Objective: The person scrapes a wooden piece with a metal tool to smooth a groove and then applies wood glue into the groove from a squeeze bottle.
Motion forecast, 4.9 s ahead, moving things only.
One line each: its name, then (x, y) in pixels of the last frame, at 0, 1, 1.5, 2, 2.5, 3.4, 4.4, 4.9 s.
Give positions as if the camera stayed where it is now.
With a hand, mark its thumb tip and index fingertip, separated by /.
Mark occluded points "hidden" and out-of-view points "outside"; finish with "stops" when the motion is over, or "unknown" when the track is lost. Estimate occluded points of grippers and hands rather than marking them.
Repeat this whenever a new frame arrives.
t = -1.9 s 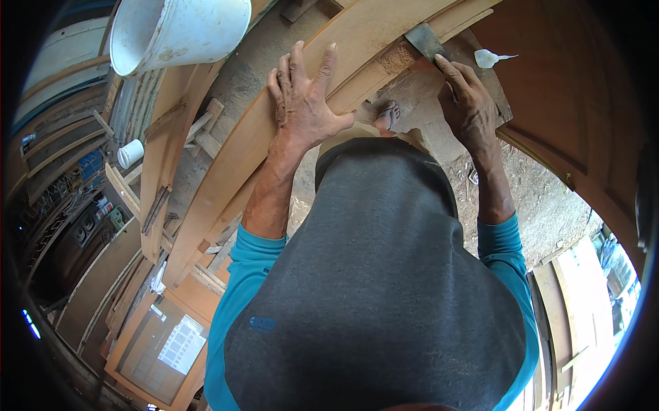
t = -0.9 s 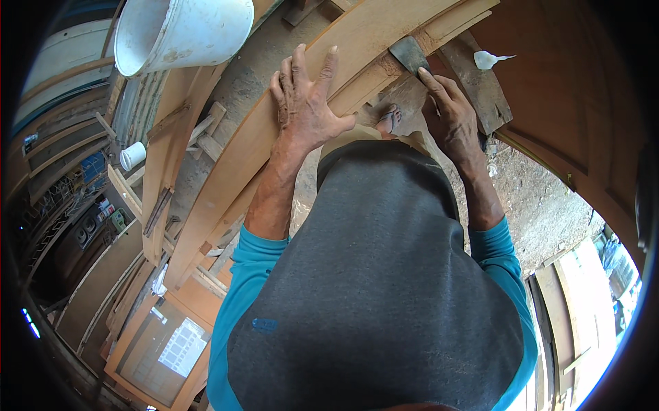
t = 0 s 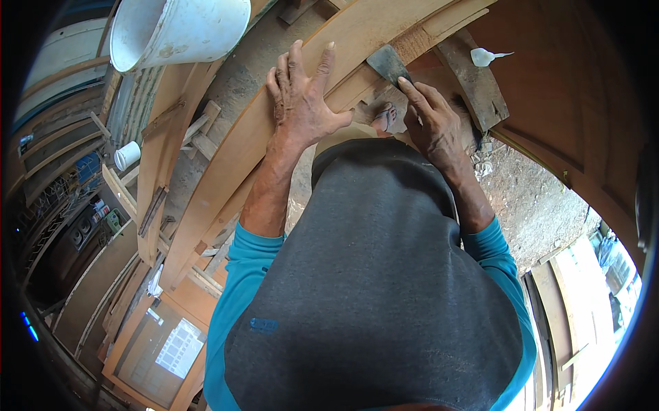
metal putty knife with dark handle: (396, 72) (403, 71) (410, 62) (406, 66) (416, 60) (388, 78) (386, 89) (428, 53)
right hand: (410, 117)/(400, 80) (415, 112)/(407, 78) (425, 99)/(414, 71) (420, 103)/(411, 74) (425, 97)/(418, 66) (401, 123)/(393, 83) (403, 124)/(391, 93) (438, 89)/(431, 60)

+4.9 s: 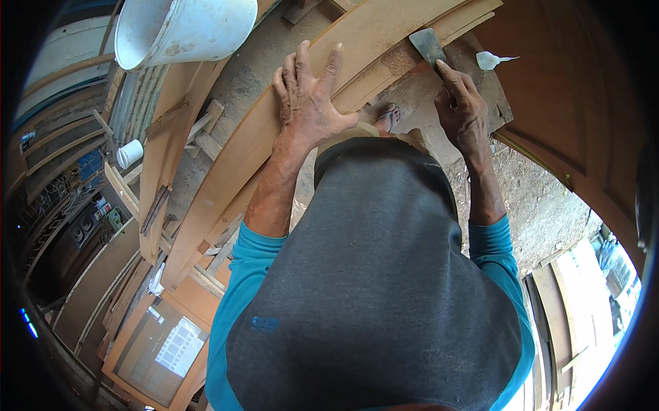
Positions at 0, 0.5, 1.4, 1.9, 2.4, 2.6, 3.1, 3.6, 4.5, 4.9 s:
metal putty knife with dark handle: (433, 55) (412, 67) (399, 84) (421, 62) (446, 45) (455, 43) (437, 53) (456, 45) stops
right hand: (442, 91)/(436, 62) (424, 104)/(415, 74) (412, 124)/(403, 89) (436, 97)/(424, 69) (456, 79)/(450, 52) (461, 76)/(458, 48) (448, 86)/(440, 59) (461, 79)/(457, 52) stops

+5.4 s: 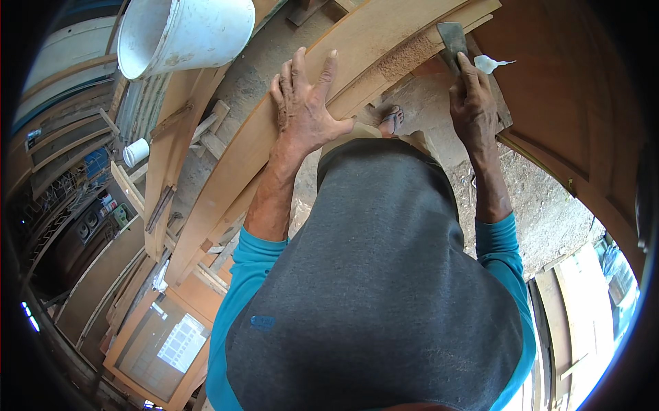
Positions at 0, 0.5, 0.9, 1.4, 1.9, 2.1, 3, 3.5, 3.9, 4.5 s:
metal putty knife with dark handle: (457, 48) (446, 49) (440, 53) (447, 58) (446, 59) (453, 47) (466, 46) (461, 72) (443, 128) (448, 78)
left hand: (346, 120)/(337, 52) (345, 120)/(338, 52) (345, 120)/(338, 52) (346, 121)/(337, 53) (343, 120)/(336, 50) (347, 122)/(335, 52) (345, 118)/(336, 50) (347, 111)/(336, 45) (353, 109)/(340, 46) (360, 116)/(343, 48)
right hand: (457, 83)/(458, 54) (451, 83)/(449, 57) (446, 87)/(443, 60) (449, 94)/(450, 64) (445, 97)/(450, 67) (449, 82)/(456, 52) (463, 81)/(471, 53) (452, 112)/(462, 86) (439, 154)/(449, 131) (445, 109)/(452, 84)

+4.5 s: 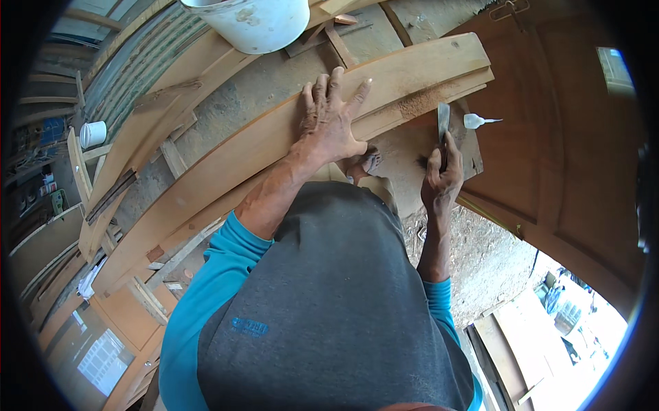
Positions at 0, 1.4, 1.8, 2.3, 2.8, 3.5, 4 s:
metal putty knife with dark handle: (444, 127) (435, 118) (432, 116) (425, 118) (419, 121) (422, 121) (426, 120)
right hand: (437, 152)/(446, 133) (431, 144)/(438, 122) (430, 143)/(435, 120) (424, 148)/(429, 123) (420, 148)/(421, 125) (420, 150)/(424, 127) (422, 150)/(428, 125)

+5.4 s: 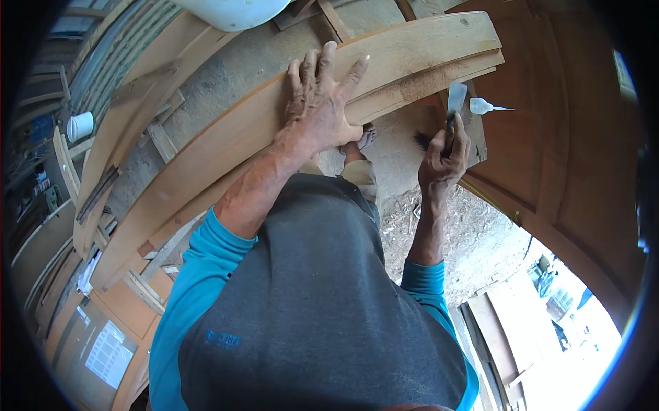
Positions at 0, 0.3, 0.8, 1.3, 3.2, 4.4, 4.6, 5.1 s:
metal putty knife with dark handle: (454, 108) (434, 140) (388, 174) (383, 193) (381, 186) stops
left hand: (351, 125)/(367, 57) (346, 129)/(366, 59) (344, 132)/(362, 60) (336, 134)/(357, 60) (327, 144)/(357, 60) (323, 148)/(347, 63) (318, 148)/(347, 62) (314, 151)/(345, 64)
right hand: (443, 135)/(456, 115) (422, 161)/(435, 144) (387, 184)/(387, 176) (382, 200)/(382, 196) (381, 192)/(379, 188) stops

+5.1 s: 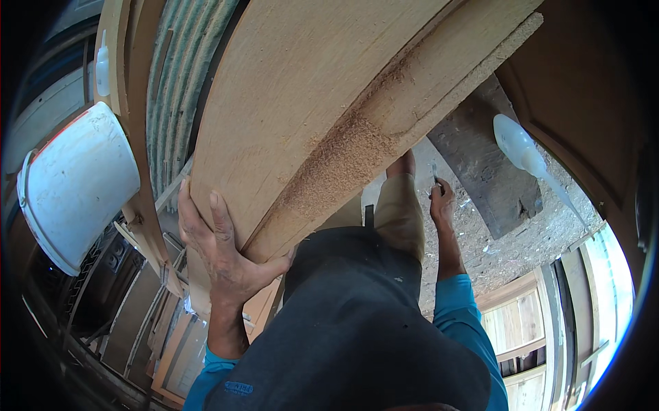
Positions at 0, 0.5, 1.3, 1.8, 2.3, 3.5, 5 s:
metal putty knife with dark handle: (435, 177) (438, 176) (431, 178) (426, 183) (416, 187) (420, 176) (419, 158)
left hand: (279, 249)/(218, 188) (280, 250)/(218, 188) (288, 243)/(226, 181) (285, 243)/(219, 184) (286, 237)/(223, 180) (297, 216)/(233, 160) (299, 213)/(236, 158)
right hand: (435, 188)/(438, 180) (437, 187)/(440, 180) (432, 190)/(433, 182) (427, 193)/(430, 186) (420, 201)/(420, 185) (432, 220)/(434, 190) (427, 204)/(428, 174)

